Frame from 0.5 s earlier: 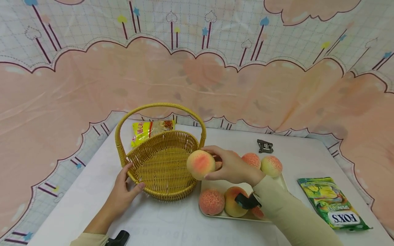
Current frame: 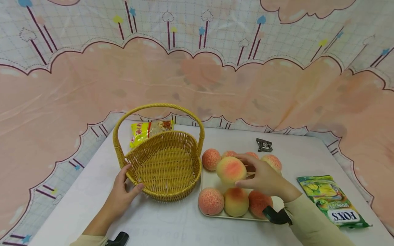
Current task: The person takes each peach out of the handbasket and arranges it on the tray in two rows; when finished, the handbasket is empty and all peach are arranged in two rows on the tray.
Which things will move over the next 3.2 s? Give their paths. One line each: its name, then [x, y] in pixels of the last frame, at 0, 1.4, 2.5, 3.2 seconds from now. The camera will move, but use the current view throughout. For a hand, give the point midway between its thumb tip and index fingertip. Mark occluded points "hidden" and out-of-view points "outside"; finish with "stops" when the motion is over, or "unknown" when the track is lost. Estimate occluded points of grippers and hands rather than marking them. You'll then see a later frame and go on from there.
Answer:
yellow-pink peach: [231, 171] [284, 184] [284, 202] [284, 205]
right hand: [228, 169] [283, 180] [282, 196] [282, 197]

